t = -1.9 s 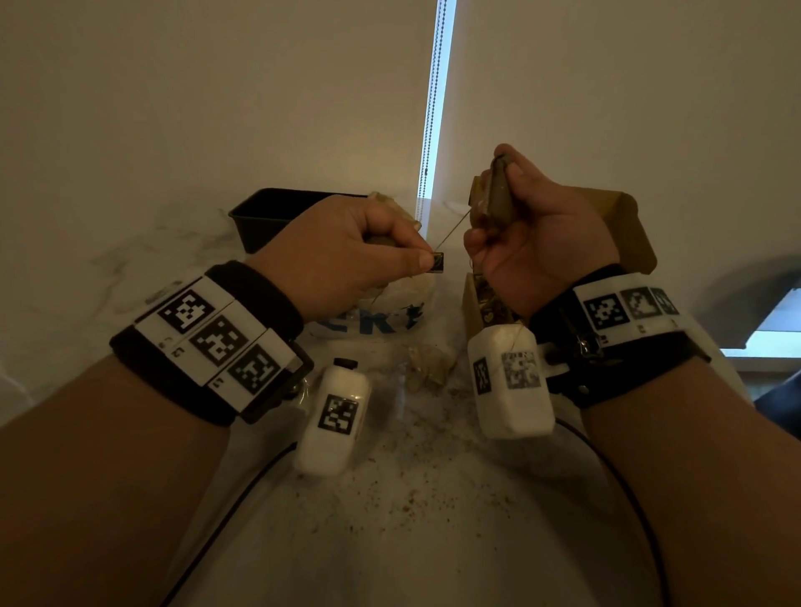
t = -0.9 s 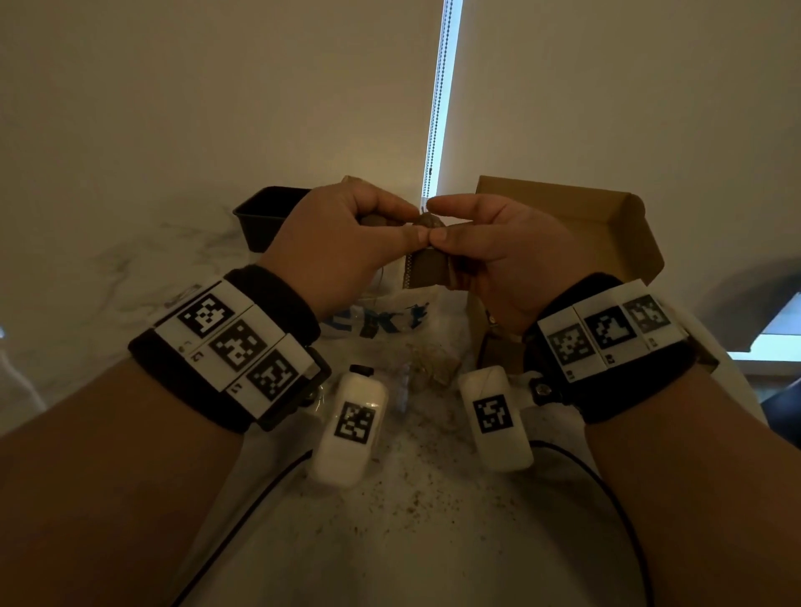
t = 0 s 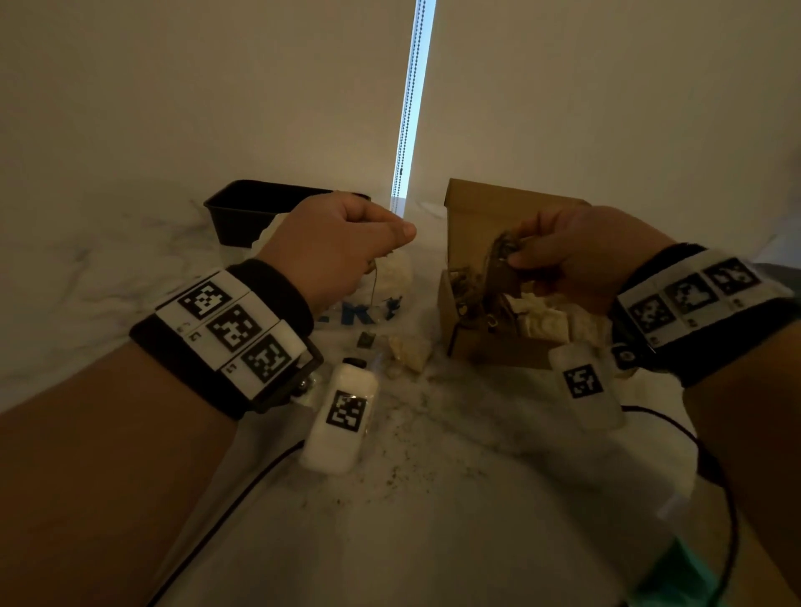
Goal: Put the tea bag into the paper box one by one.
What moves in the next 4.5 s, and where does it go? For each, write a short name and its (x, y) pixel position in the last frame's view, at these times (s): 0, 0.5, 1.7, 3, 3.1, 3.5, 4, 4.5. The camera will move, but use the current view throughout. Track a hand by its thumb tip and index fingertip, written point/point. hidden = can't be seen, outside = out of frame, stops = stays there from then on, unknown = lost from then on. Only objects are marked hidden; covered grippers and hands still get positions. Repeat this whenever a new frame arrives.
dark brown tea bag: (503, 269) (504, 305) hidden hidden hidden hidden hidden hidden
beige tea bag: (408, 353) (408, 353) hidden (391, 216) (381, 209) (411, 253) (425, 265) (410, 260)
bunch of tea bags: hidden hidden hidden (344, 249) (340, 245) (358, 274) (367, 286) (367, 283)
left hand: (411, 216)/(404, 224) (397, 227)/(394, 228) (367, 204)/(367, 213) (374, 207)/(373, 225) (368, 199)/(363, 214) (403, 240)/(401, 248) (411, 249)/(409, 260) (414, 241)/(403, 254)
right hand: (510, 264)/(502, 248) (504, 317)/(492, 304) (379, 318)/(371, 323) (430, 233)/(428, 206) (435, 230)/(432, 204) (424, 226)/(428, 206) (416, 233)/(423, 215) (422, 232)/(424, 215)

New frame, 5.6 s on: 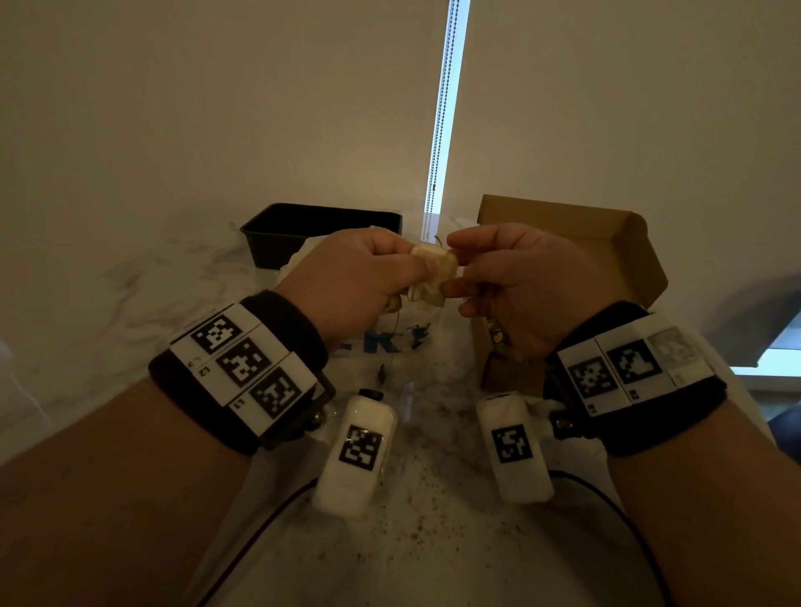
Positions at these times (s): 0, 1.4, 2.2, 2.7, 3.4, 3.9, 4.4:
beige tea bag: (432, 273) (537, 239) (621, 325) hidden hidden hidden hidden
bunch of tea bags: (393, 303) (396, 284) (396, 275) (389, 261) (398, 281) (398, 301) (402, 309)
dark brown tea bag: hidden hidden hidden hidden (417, 258) (441, 265) (444, 273)
left hand: (437, 256)/(434, 277) (415, 214)/(428, 251) (403, 203)/(432, 244) (377, 187)/(414, 230) (407, 218)/(421, 260) (426, 250)/(430, 265) (440, 266)/(445, 267)
right hand: (463, 270)/(446, 245) (543, 246)/(545, 220) (561, 253)/(572, 266) (432, 230)/(417, 224) (445, 247)/(440, 248) (457, 227)/(452, 234) (451, 230)/(448, 239)

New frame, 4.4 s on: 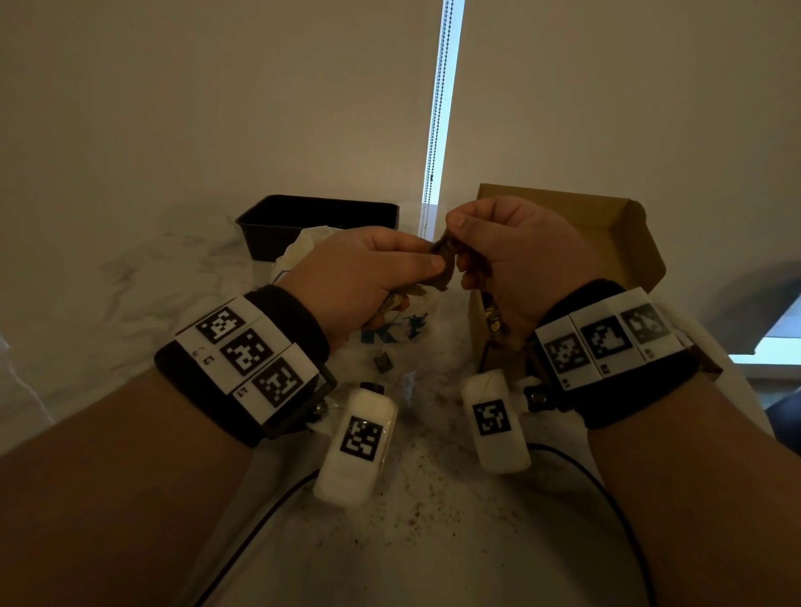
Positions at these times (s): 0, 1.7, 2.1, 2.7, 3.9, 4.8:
bunch of tea bags: (399, 299) (400, 284) (398, 281) (404, 293) (398, 283) (401, 282)
dark brown tea bag: (441, 262) (512, 295) hidden hidden hidden hidden
beige tea bag: hidden hidden hidden (420, 250) (436, 237) (568, 284)
left hand: (436, 255)/(441, 255) (424, 222)/(434, 247) (413, 204)/(436, 238) (396, 170)/(445, 199) (418, 231)/(424, 245) (405, 210)/(426, 244)
right hand: (448, 218)/(445, 227) (508, 273)/(502, 264) (513, 253)/(503, 244) (427, 236)/(429, 259) (445, 248)/(472, 218) (590, 273)/(576, 256)

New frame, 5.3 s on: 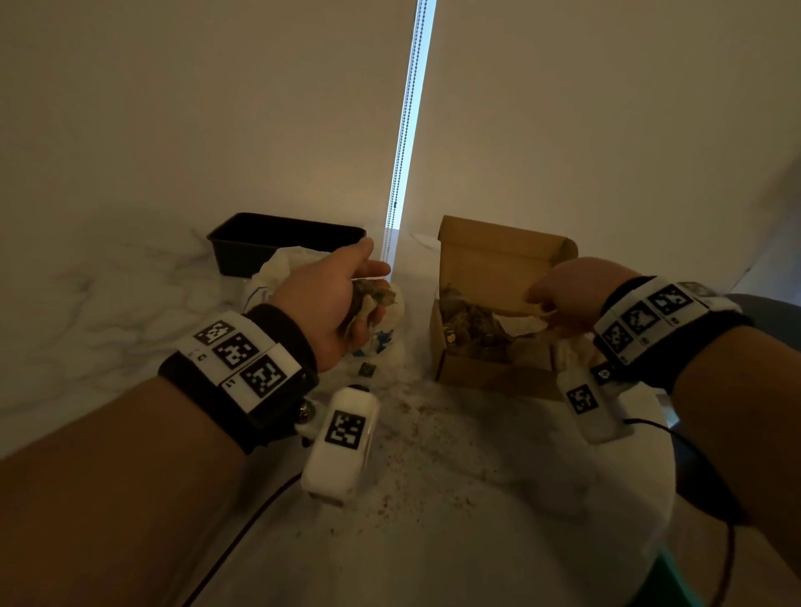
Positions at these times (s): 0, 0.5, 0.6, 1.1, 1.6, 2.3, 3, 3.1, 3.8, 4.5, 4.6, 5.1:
bunch of tea bags: (370, 300) (366, 282) (361, 279) (358, 282) (361, 289) (354, 296) (336, 281) (334, 282) (367, 333) (310, 249) (307, 249) (326, 269)
beige tea bag with green tag: hidden hidden hidden (382, 272) (384, 276) (419, 263) (440, 248) (444, 244) (441, 238) (426, 317) (401, 309) (429, 280)
left hand: (370, 238)/(391, 271) (348, 220)/(387, 259) (346, 214)/(383, 257) (379, 240)/(395, 271) (381, 245)/(404, 277) (375, 249)/(390, 273) (361, 240)/(347, 253) (356, 242)/(347, 252) (407, 294)/(412, 304) (308, 193)/(315, 195) (308, 191)/(315, 193) (339, 224)/(344, 232)
right hand: (523, 296)/(533, 297) (424, 247)/(422, 254) (398, 248)/(395, 249) (391, 275)/(387, 270) (388, 272)/(388, 273) (434, 239)/(429, 245) (456, 227)/(443, 228) (459, 225)/(442, 225) (457, 217)/(435, 217) (384, 287)/(369, 289) (388, 319)/(379, 290) (423, 250)/(393, 238)

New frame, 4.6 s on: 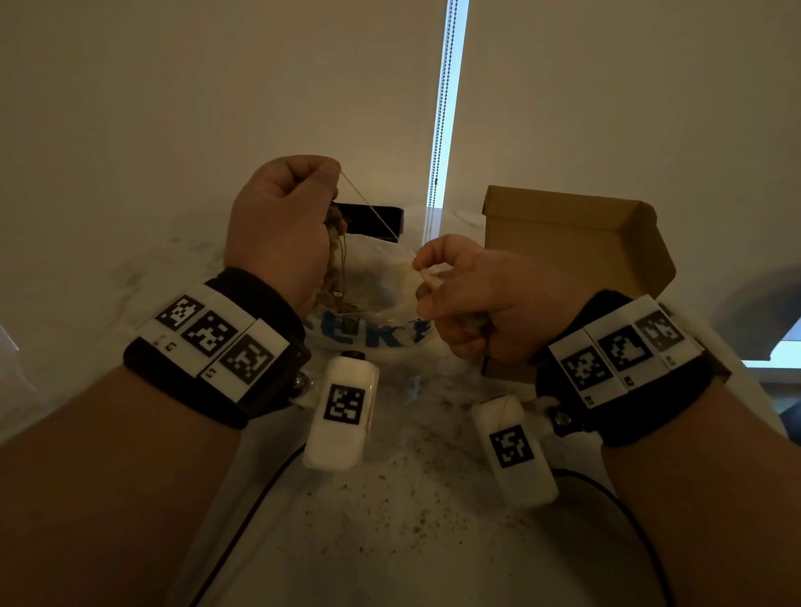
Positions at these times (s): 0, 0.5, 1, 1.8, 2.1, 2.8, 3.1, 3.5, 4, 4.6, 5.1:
bunch of tea bags: (333, 232) (355, 252) (373, 293) (404, 290) (397, 287) (399, 277) (401, 282) (400, 274) (387, 261) (380, 249) (385, 278)
beige tea bag with green tag: (438, 294) (470, 259) (506, 203) (446, 270) (432, 270) (574, 267) (586, 319) (596, 330) stops
beige tea bag: hidden hidden hidden hidden hidden hidden hidden hidden hidden (417, 275) (431, 265)
left hand: (329, 165)/(337, 166) (366, 200)/(373, 209) (404, 248)/(405, 267) (432, 220)/(435, 251) (423, 215)/(418, 249) (424, 232)/(416, 255) (424, 234)/(416, 253) (406, 207)/(422, 254) (398, 223)/(407, 231) (383, 226)/(397, 220) (421, 229)/(424, 248)
right hand: (422, 306)/(413, 273) (462, 223)/(425, 210) (516, 177)/(499, 150) (439, 232)/(432, 237) (426, 239)/(411, 239) (578, 255)/(587, 235) (591, 316)/(599, 299) (580, 272)/(585, 262) (414, 214)/(417, 242) (427, 255)/(424, 263) (441, 241)/(430, 237)

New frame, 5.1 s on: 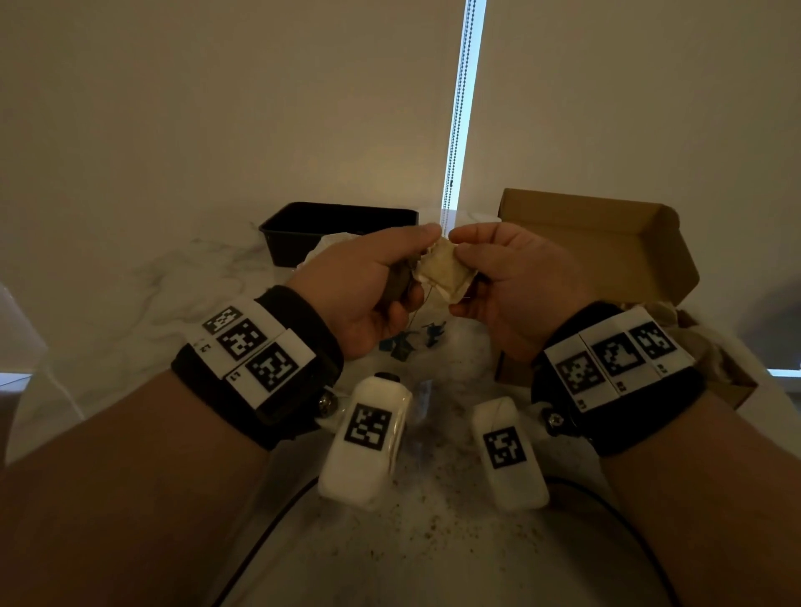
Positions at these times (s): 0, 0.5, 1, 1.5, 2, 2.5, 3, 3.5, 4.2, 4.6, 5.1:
bunch of tea bags: (399, 282) (399, 268) (399, 266) (405, 281) (399, 276) (395, 255) (393, 254) (390, 278) (401, 280) hidden hidden
beige tea bag: (446, 269) (440, 247) (463, 242) (602, 294) (596, 311) hidden hidden hidden hidden hidden hidden
dark brown tea bag: hidden hidden hidden hidden hidden (406, 268) (450, 260) (488, 242) (489, 258) (468, 288) (503, 234)
left hand: (436, 234)/(438, 253) (416, 218)/(427, 230) (414, 222)/(418, 239) (423, 246)/(421, 256) (406, 218)/(425, 253) (392, 185)/(446, 230) (401, 205)/(411, 226) (391, 263)/(412, 220) (425, 230)/(434, 243) (417, 217)/(422, 227) (407, 225)/(414, 237)
right hand: (456, 246)/(445, 241) (449, 254)/(458, 220) (481, 247)/(473, 224) (619, 288)/(600, 274) (619, 269)/(602, 254) (397, 222)/(407, 254) (455, 242)/(444, 241) (488, 228)/(465, 215) (480, 230)/(456, 224) (453, 253)/(427, 261) (513, 206)/(469, 193)

